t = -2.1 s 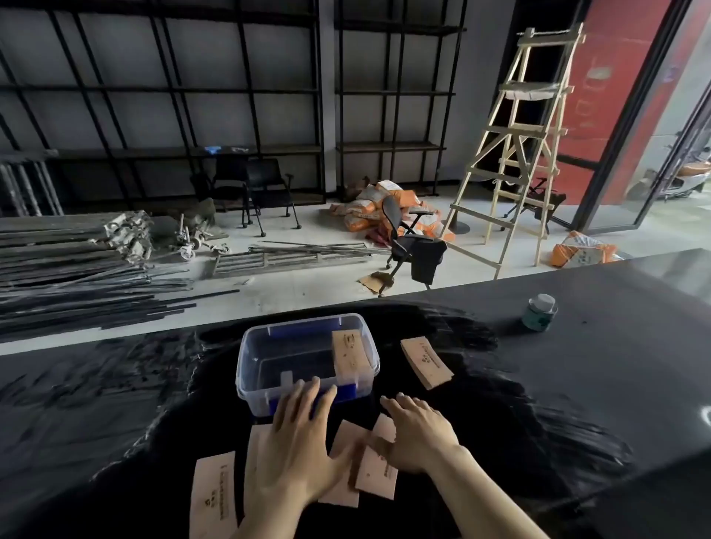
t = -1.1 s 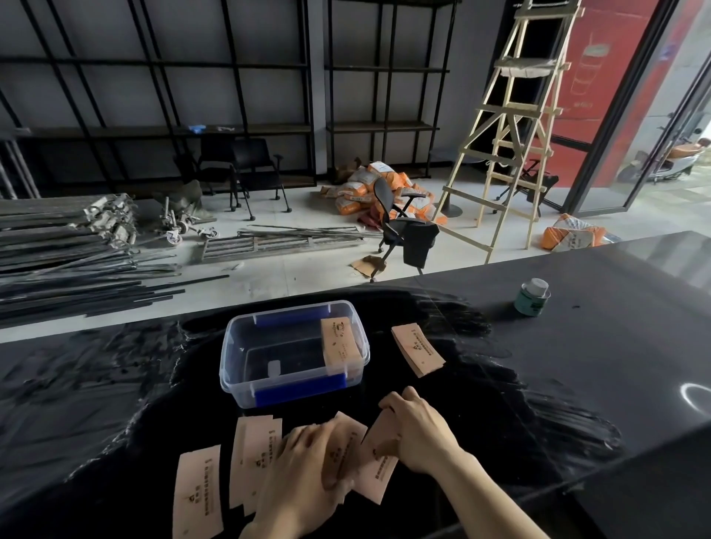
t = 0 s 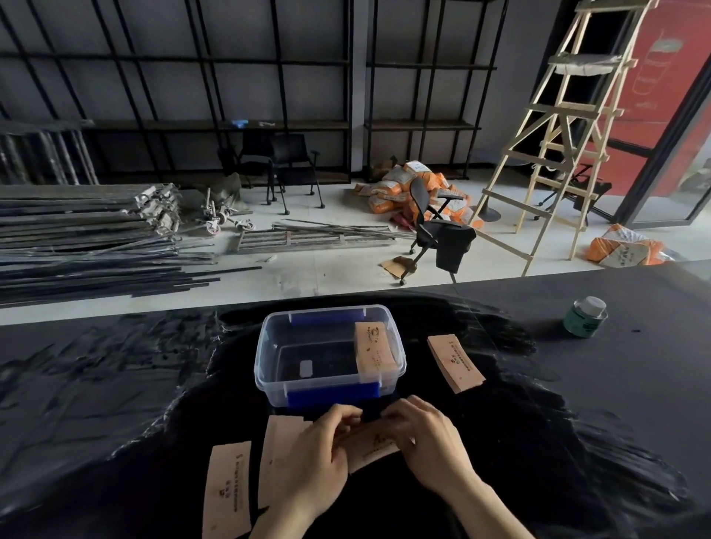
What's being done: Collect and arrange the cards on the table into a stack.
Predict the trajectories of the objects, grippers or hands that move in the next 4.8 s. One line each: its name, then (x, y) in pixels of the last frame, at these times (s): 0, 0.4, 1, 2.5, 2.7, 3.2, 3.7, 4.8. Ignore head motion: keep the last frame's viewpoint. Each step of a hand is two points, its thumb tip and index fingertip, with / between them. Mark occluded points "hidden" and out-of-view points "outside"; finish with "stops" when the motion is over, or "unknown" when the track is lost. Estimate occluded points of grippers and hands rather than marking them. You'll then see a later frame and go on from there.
stack of tan cards: (371, 442) (352, 431) (360, 444) (340, 437) (332, 437) (324, 446) (315, 442) (411, 402)
tan printed cards: (228, 490) (228, 490) (228, 490) (227, 470) (227, 484) (295, 432) hidden hidden
left hand: (339, 449)/(363, 414) (313, 436)/(275, 411) (324, 449)/(357, 403) (253, 448)/(214, 424) (254, 456)/(208, 446) (267, 443)/(298, 416) (304, 452)/(288, 400) (407, 413)/(404, 399)
right hand: (393, 432)/(382, 413) (381, 423)/(377, 421) (381, 436)/(364, 417) (372, 426)/(358, 415) (364, 424)/(351, 415) (353, 433)/(340, 425) (352, 435)/(341, 420) (425, 396)/(430, 359)

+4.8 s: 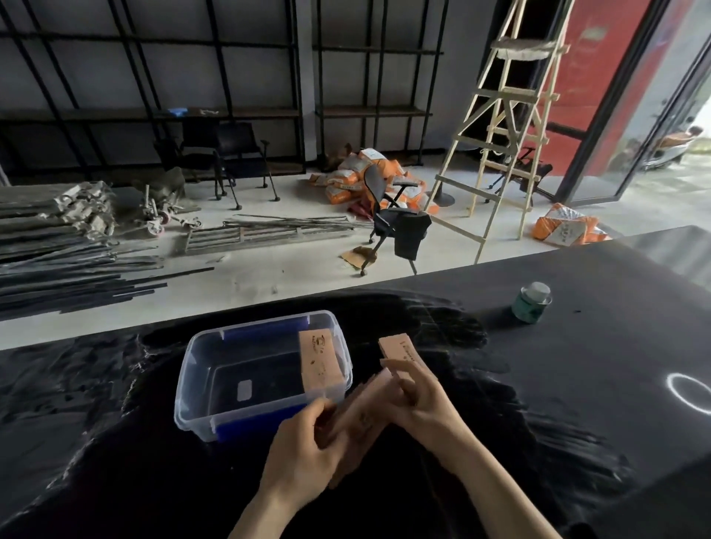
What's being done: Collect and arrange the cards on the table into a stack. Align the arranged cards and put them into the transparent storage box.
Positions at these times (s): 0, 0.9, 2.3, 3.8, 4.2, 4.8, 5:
stack of tan cards: (358, 422) (413, 381) (283, 437) (291, 454) (298, 453) (308, 453) (309, 454)
left hand: (355, 434)/(351, 419) (399, 356)/(375, 357) (267, 479)/(272, 427) (248, 436)/(278, 428) unknown
right hand: (375, 411)/(379, 369) (405, 345)/(403, 344) (293, 472)/(288, 409) (332, 415)/(285, 436) unknown

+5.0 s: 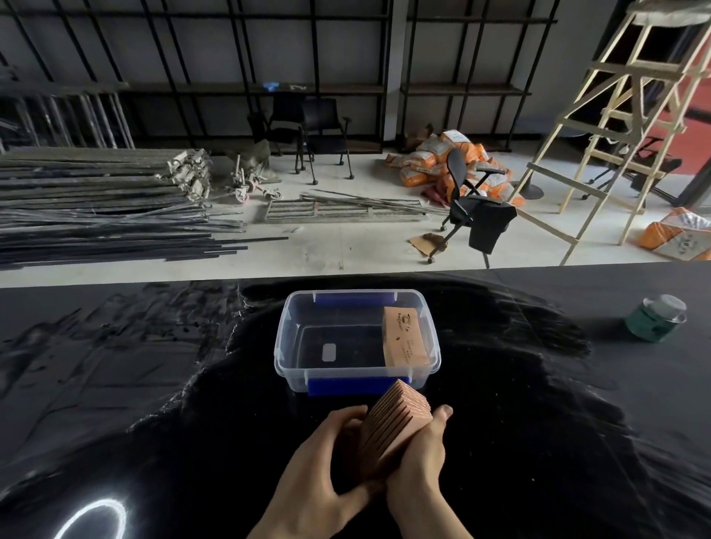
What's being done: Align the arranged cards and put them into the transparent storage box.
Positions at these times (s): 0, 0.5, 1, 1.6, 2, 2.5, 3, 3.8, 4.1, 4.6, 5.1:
stack of tan cards: (392, 426) (357, 436) (350, 437) (346, 435) (349, 433) (356, 431) (347, 395) (348, 345) (342, 330) (358, 352) (377, 384)
left hand: (379, 485)/(368, 408) (342, 456)/(357, 412) (317, 404)/(332, 405) (299, 409)/(317, 402) (322, 403)/(326, 393) (343, 446)/(366, 403) (350, 405)/(339, 379) (345, 335)/(342, 331) (341, 319)/(332, 321) (357, 342)/(338, 342) (380, 375)/(349, 365)
right hand: (444, 399)/(393, 411) (398, 382)/(377, 396) (380, 398)/(375, 416) (381, 398)/(371, 413) (381, 398)/(370, 415) (377, 398)/(368, 415) (360, 403)/(373, 356) (380, 334)/(395, 304) (381, 344)/(396, 310) (395, 387)/(412, 348) (411, 371)/(425, 324)

